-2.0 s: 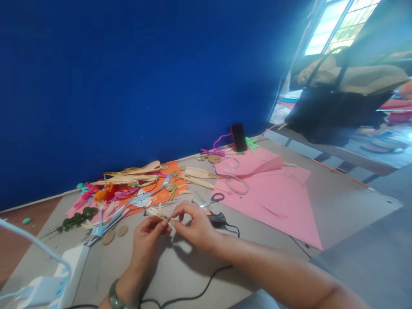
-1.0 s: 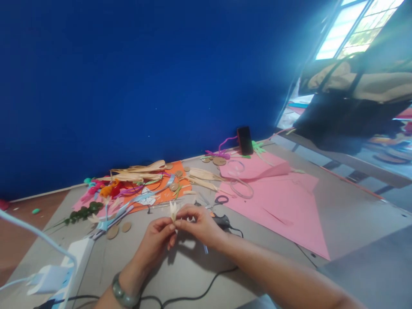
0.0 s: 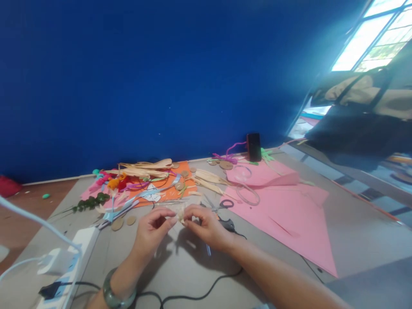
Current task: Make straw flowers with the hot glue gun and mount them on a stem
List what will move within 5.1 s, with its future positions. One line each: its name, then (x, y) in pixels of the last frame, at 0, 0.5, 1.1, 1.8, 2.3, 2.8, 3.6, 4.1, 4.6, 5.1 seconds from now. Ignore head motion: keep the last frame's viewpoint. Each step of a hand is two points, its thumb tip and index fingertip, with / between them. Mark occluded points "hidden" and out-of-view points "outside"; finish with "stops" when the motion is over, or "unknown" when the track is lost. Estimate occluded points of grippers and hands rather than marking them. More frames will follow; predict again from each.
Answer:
pale straw flower: (181, 215) (178, 217) (178, 219) (177, 225) (179, 217) (179, 218) (184, 215) (180, 221) (180, 219) (181, 216)
left hand: (175, 218)/(175, 216) (172, 215)/(171, 221) (174, 217)/(174, 216) (175, 215)/(170, 222) (178, 232)/(173, 229) (177, 229)/(177, 229) (177, 225)/(174, 222) (175, 219)/(176, 231) (174, 218)/(176, 224) (170, 210)/(173, 217)
right hand: (183, 220)/(184, 224) (183, 223)/(184, 225) (182, 226)/(181, 228) (183, 229)/(181, 232) (182, 224)/(184, 226) (181, 227)/(184, 229) (188, 218)/(188, 220) (188, 220)/(185, 221) (186, 223)/(185, 225) (188, 218)/(187, 221)

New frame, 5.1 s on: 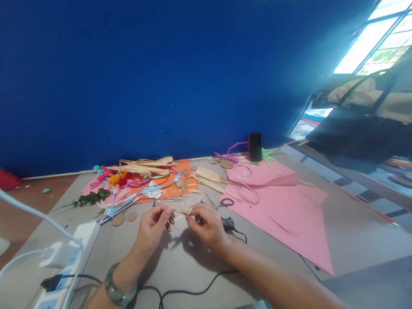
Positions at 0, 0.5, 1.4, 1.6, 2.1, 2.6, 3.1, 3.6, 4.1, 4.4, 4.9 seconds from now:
left hand: (172, 207)/(174, 214) (176, 211)/(176, 220) (177, 210)/(177, 221) (180, 212)/(178, 224) (179, 211)/(177, 219) (181, 215)/(178, 214) (182, 217)/(179, 217) (181, 216)/(179, 219) (183, 218)/(181, 222) (182, 218)/(180, 224) (180, 218)/(180, 227)
right hand: (189, 215)/(188, 218) (188, 218)/(186, 220) (189, 214)/(189, 216) (187, 215)/(187, 217) (187, 215)/(190, 219) (186, 215)/(189, 217) (184, 218)/(187, 215) (184, 219)/(184, 218) (186, 218)/(185, 223) (185, 219)/(185, 224) (183, 219)/(182, 224)

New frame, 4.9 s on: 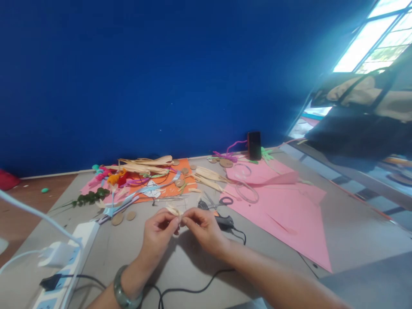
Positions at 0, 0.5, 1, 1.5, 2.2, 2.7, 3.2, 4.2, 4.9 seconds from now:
pale straw flower: (175, 213) (175, 215) (178, 214) (179, 210) (161, 198) (152, 189) (138, 185) (137, 186) (152, 188)
left hand: (179, 217)/(180, 226) (174, 211)/(175, 221) (175, 210)/(177, 220) (181, 218)/(181, 221) (169, 205)/(167, 206) (156, 196)/(153, 195) (144, 192)/(140, 192) (142, 192)/(138, 192) (157, 196)/(155, 195)
right hand: (183, 218)/(181, 223) (182, 218)/(182, 224) (180, 217)/(182, 222) (182, 217)/(183, 219) (195, 200)/(193, 196) (204, 187)/(200, 177) (201, 195)/(200, 197) (164, 192)/(165, 192) (168, 186)/(167, 187)

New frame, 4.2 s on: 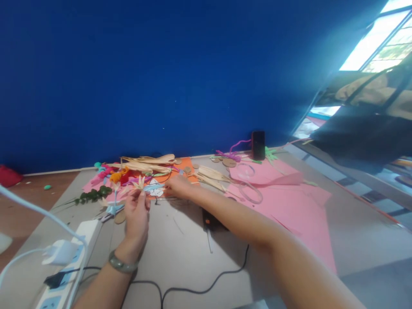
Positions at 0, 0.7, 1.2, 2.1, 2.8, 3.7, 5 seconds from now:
pale straw flower: (140, 185) (156, 187) (146, 183) (149, 182) (162, 191) (173, 205) (173, 206)
small straw piece: hidden hidden hidden hidden (179, 189) (177, 202) (177, 204)
left hand: (145, 191)/(141, 191) (161, 196)/(158, 194) (151, 191)/(147, 190) (153, 191)/(150, 192) (164, 198)/(162, 196) (175, 209)/(174, 208) (175, 211)/(175, 212)
right hand: (167, 191)/(168, 191) (171, 185)/(170, 186) (173, 186)/(171, 186) (167, 193)/(171, 193) (180, 191)/(182, 193) (178, 206)/(177, 213) (180, 208)/(178, 213)

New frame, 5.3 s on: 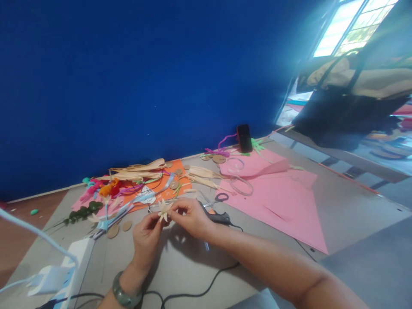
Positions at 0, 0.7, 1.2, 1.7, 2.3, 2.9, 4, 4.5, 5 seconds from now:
pale straw flower: (164, 211) (166, 207) (168, 207) (168, 208) (163, 205) (168, 204) (167, 206) stops
black hot glue gun: (218, 218) (218, 218) (218, 218) (218, 218) (218, 218) (204, 216) (195, 210) (190, 208) (189, 208)
right hand: (168, 212)/(167, 218) (170, 208)/(172, 215) (173, 207)/(175, 213) (173, 208)/(176, 213) (183, 215)/(184, 217) (220, 222)/(216, 212) (189, 220)/(191, 220) (185, 218)/(190, 222) (184, 219)/(186, 218)

